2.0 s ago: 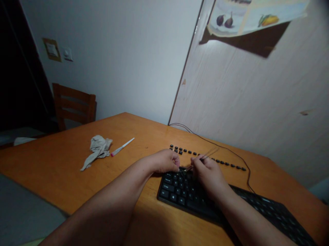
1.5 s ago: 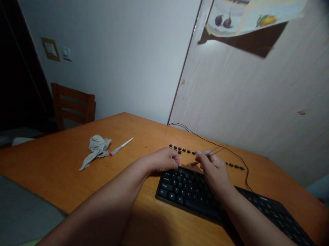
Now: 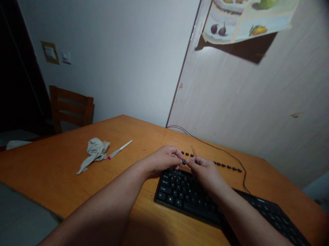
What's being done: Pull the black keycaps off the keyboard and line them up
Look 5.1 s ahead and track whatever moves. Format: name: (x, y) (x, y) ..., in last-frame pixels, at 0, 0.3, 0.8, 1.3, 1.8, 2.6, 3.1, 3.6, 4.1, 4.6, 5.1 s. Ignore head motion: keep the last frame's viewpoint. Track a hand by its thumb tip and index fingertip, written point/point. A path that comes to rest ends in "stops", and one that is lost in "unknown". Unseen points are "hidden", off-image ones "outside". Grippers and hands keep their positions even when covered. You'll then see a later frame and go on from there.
wire keycap puller: (196, 160) (196, 162) (192, 168) (198, 155) (192, 153) (191, 154) (184, 152) (184, 152) (184, 152) (190, 151) (186, 152)
black keycap: (184, 162) (183, 163) (181, 165) (189, 157) (185, 156) (184, 157) (179, 155) stops
left hand: (182, 164)/(183, 161) (181, 164)/(183, 161) (181, 167)/(180, 161) (171, 152)/(171, 150) stops
right hand: (186, 159)/(188, 168) (185, 160)/(186, 169) (184, 169)/(181, 165) (190, 159)/(190, 159) (186, 158)/(186, 156) (185, 159)/(185, 157) (180, 156)/(180, 154) (181, 157)/(180, 156) (181, 156)/(181, 156) (185, 155)/(185, 155) (182, 156)/(181, 155)

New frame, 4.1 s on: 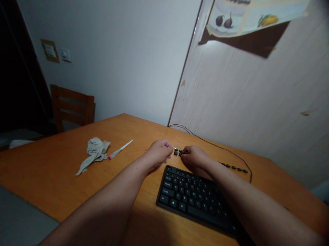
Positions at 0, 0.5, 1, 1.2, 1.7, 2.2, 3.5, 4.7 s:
wire keycap puller: (186, 152) (193, 151) (189, 152) (186, 152) (187, 151) (193, 153) (215, 158) (199, 170)
left hand: (172, 152)/(172, 151) (172, 151)/(172, 151) (172, 152)/(171, 151) (171, 152)/(171, 151) (171, 151)/(171, 151) (171, 152)/(171, 152) (172, 153)/(172, 154) (177, 162)/(179, 162)
right hand: (184, 156)/(183, 156) (188, 155)/(188, 155) (185, 156)/(184, 155) (182, 156)/(181, 154) (184, 155)/(184, 153) (188, 158)/(189, 157) (211, 146)/(204, 158) (193, 175)/(187, 176)

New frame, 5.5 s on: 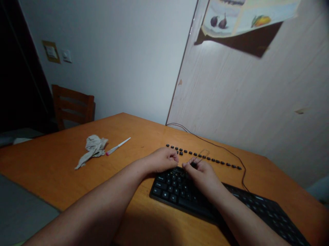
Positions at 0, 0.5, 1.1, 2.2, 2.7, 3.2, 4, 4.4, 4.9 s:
wire keycap puller: (194, 163) (202, 159) (202, 159) (192, 165) (199, 154) (193, 152) (201, 148) (206, 158) (199, 163)
black keycap: (182, 171) (185, 168) (183, 163) (182, 164) (191, 156) (187, 155) stops
left hand: (176, 165)/(177, 165) (174, 171)/(177, 169) (183, 168)/(184, 164) (182, 163)/(183, 157) (173, 152)/(174, 148) (172, 153)/(173, 149) (172, 154)/(174, 150) (174, 157)/(176, 155) (175, 161)/(177, 159)
right hand: (183, 163)/(187, 169) (192, 158)/(195, 164) (190, 155)/(193, 161) (186, 167)/(184, 163) (194, 159)/(193, 158) (189, 157)/(188, 155) (197, 146)/(194, 151) (203, 151)/(196, 158) (194, 168)/(191, 168)

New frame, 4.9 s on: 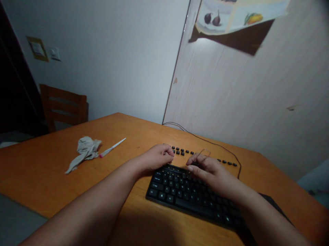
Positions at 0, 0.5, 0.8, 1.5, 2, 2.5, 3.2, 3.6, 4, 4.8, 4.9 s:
wire keycap puller: (195, 163) (192, 165) (191, 164) (197, 162) (205, 157) (200, 162) (191, 166) (202, 152) (197, 152) stops
black keycap: hidden (185, 172) (185, 172) (186, 172) (186, 164) (181, 163) (180, 163) (192, 154) (189, 155) stops
left hand: (172, 160)/(174, 159) (173, 160)/(173, 160) (173, 161)/(174, 160) (175, 169)/(178, 170) (183, 172)/(184, 164) (181, 167)/(182, 161) (179, 165)/(181, 159) (173, 157)/(175, 149) (170, 155)/(172, 149) (170, 156)/(172, 151) (170, 156)/(172, 151)
right hand: (190, 168)/(187, 168) (186, 169)/(184, 173) (184, 168)/(184, 173) (188, 162)/(192, 168) (195, 153)/(197, 160) (189, 160)/(188, 163) (184, 169)/(180, 164) (194, 156)/(193, 156) (191, 157)/(191, 156) (189, 156)/(189, 155) (191, 154)/(192, 153)

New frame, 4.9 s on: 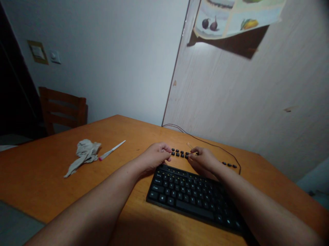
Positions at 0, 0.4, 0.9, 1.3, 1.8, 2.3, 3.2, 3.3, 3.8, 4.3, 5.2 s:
wire keycap puller: (196, 152) (226, 155) (248, 168) (248, 167) (248, 165) (247, 163) (204, 170) (202, 170) (194, 169) (202, 171) (215, 168)
black keycap: hidden hidden hidden hidden hidden hidden hidden hidden (190, 178) (190, 176) (196, 168)
left hand: (170, 158)/(172, 153) (170, 154)/(169, 152) (165, 140)/(161, 145) (165, 127)/(161, 130) (166, 138)/(163, 142) (170, 142)/(167, 146) (183, 159)/(179, 162) (183, 159)/(180, 163) (183, 161)/(180, 164) (185, 168)/(182, 168) (198, 170)/(196, 165)
right hand: (191, 156)/(191, 155) (217, 153)/(220, 157) (245, 157)/(238, 160) (247, 158)/(237, 161) (255, 156)/(240, 161) (240, 157)/(236, 158) (200, 173)/(194, 171) (198, 173)/(193, 172) (191, 174)/(189, 177) (189, 170)/(195, 175) (203, 161)/(206, 170)

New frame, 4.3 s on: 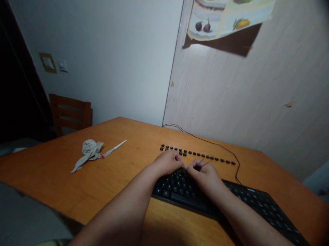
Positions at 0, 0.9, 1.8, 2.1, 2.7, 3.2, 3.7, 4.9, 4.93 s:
wire keycap puller: (197, 167) (208, 162) (199, 165) (198, 166) (201, 154) (196, 153) (196, 153) (201, 148) (202, 148)
black keycap: (186, 172) (191, 163) (189, 161) (189, 164) (195, 157) (190, 155) stops
left hand: (181, 164)/(179, 165) (192, 165)/(191, 161) (187, 163)/(187, 157) (188, 163)/(188, 158) (179, 148)/(178, 148) (179, 149)/(178, 150) stops
right hand: (185, 166)/(190, 171) (196, 156)/(200, 165) (191, 166)/(190, 161) (191, 168)/(190, 165) (197, 160)/(197, 160) (192, 158)/(191, 158) (192, 158)/(192, 158) (195, 149)/(194, 154) (196, 147)/(195, 153)

